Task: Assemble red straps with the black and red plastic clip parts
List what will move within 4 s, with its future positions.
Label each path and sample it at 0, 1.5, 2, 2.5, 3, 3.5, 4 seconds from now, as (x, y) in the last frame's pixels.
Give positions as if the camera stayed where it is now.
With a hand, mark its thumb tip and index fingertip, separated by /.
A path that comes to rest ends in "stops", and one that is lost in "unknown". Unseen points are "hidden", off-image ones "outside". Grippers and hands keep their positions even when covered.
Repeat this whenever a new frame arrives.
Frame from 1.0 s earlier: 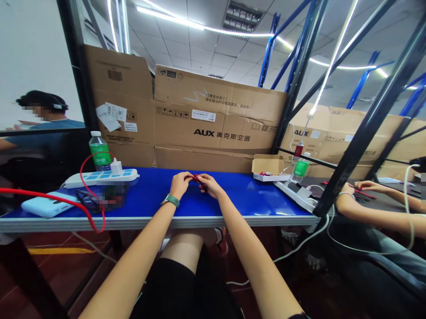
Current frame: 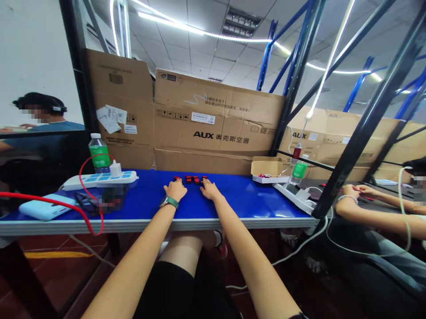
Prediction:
red strap with clip: (178, 179) (185, 177) (185, 180) (196, 183) (194, 185) (194, 187) (199, 187)
left hand: (183, 187)/(183, 182) (196, 188)/(198, 188) (188, 185)/(190, 187) (197, 187)/(200, 181) (200, 193)/(198, 187) (198, 193)/(200, 185) (199, 193)/(202, 186)

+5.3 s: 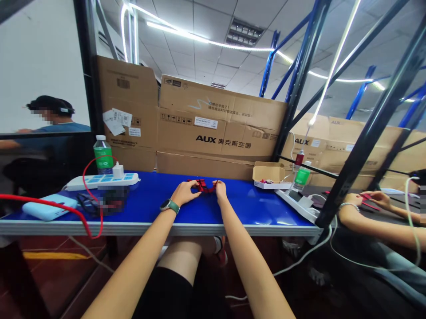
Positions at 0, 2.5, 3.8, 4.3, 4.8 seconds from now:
red strap with clip: (207, 189) (224, 184) (215, 190) (201, 185) (202, 180)
red strap with clip: (191, 182) (191, 182) (188, 186) (184, 180) (175, 173)
left hand: (200, 193)/(200, 188) (200, 194)/(203, 193) (191, 192)/(188, 193) (181, 177)/(180, 179) (173, 176)/(174, 173)
right hand: (214, 181)/(211, 182) (234, 176)/(232, 181) (226, 178)/(227, 180) (212, 178)/(213, 174) (207, 177)/(205, 179)

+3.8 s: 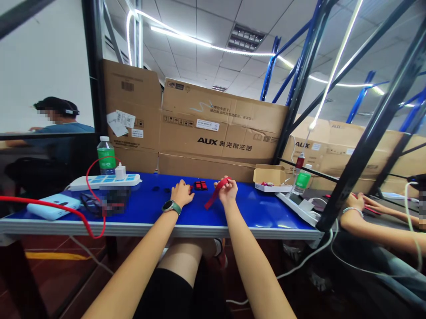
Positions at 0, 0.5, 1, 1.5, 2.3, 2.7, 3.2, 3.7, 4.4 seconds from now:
red strap with clip: (216, 191) (202, 187) (204, 182) (195, 190) (180, 202) (174, 189) stops
red strap with clip: (189, 187) (186, 182) (177, 174) (178, 173) (184, 175) (195, 183) (194, 185) (194, 185) (200, 186)
left hand: (192, 193)/(189, 194) (183, 178)/(182, 180) (175, 177)/(176, 174) (175, 177)/(176, 174) (178, 178)/(180, 175) (189, 185)/(194, 182) (193, 184)/(194, 183) (190, 185)/(193, 182) (198, 193)/(200, 188)
right hand: (228, 180)/(229, 182) (213, 180)/(214, 176) (208, 179)/(207, 181) (193, 188)/(195, 184) (181, 202)/(179, 201) (203, 188)/(200, 180) (195, 191)/(195, 185) (198, 191)/(196, 185) (203, 188)/(201, 187)

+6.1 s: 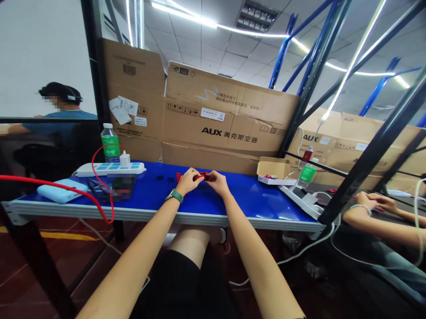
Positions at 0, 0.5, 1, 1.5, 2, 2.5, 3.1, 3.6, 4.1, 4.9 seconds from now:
red strap with clip: (204, 176) (205, 176) (204, 177) (206, 180) (203, 175) (202, 176) (202, 177) (204, 175) (211, 175) (243, 172)
left hand: (201, 177)/(200, 178) (200, 176)/(201, 178) (201, 177)/(203, 177) (207, 182)/(206, 176) (205, 179)/(202, 174) (203, 176)/(198, 176) (205, 179)/(200, 177) (204, 183)/(203, 179) (204, 186)/(202, 180) (175, 174)/(169, 170)
right hand: (206, 182)/(207, 177) (205, 180)/(206, 175) (206, 176)/(207, 174) (208, 175)/(210, 175) (205, 182)/(204, 180) (210, 181)/(207, 181) (203, 184)/(200, 178) (204, 176)/(205, 181) (222, 169)/(217, 174) (247, 174)/(244, 173)

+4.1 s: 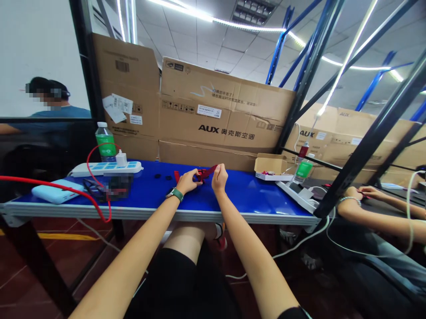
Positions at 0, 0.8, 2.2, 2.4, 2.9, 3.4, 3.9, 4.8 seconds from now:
red strap with clip: (177, 176) (177, 176) (177, 176) (177, 176) (188, 176) (186, 188) (184, 188) (186, 174)
red strap with clip: (208, 172) (240, 169) (227, 173) (225, 174) (212, 168) (225, 189) (203, 197) (190, 175)
left hand: (201, 184)/(199, 178) (172, 172)/(166, 168) (185, 172)/(188, 169) (175, 177)/(173, 173) (185, 182)/(186, 181) (186, 183)/(189, 179) stops
right hand: (218, 166)/(214, 171) (244, 170)/(241, 169) (232, 169)/(233, 167) (233, 170)/(231, 167) (220, 167)/(216, 162) (221, 165)/(220, 165) (201, 181)/(198, 184) (197, 182)/(196, 179)

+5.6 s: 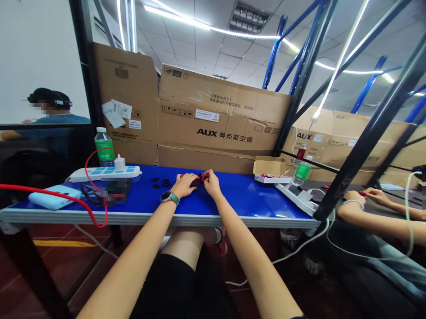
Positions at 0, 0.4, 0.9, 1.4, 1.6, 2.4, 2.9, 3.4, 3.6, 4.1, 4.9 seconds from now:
red strap with clip: (200, 179) (197, 181) (198, 182) (197, 181) (199, 178) (195, 180) (195, 179) (187, 173) (189, 172) (177, 171) (189, 199)
left hand: (195, 187)/(200, 179) (198, 185)/(199, 178) (199, 186)/(200, 182) (197, 185)/(198, 181) (197, 182)/(198, 178) (193, 183)/(198, 178) (189, 174)/(190, 174) (174, 168)/(177, 165) (179, 167)/(182, 164) (168, 164)/(169, 159) (192, 185)/(194, 188)
right hand: (207, 181)/(203, 175) (207, 182)/(202, 178) (202, 180)/(202, 181) (201, 178)/(202, 181) (206, 172)/(206, 177) (198, 185)/(195, 178) (196, 183)/(197, 179) (200, 181)/(200, 175) (199, 182)/(199, 174) (217, 185)/(221, 178) (214, 181)/(215, 181)

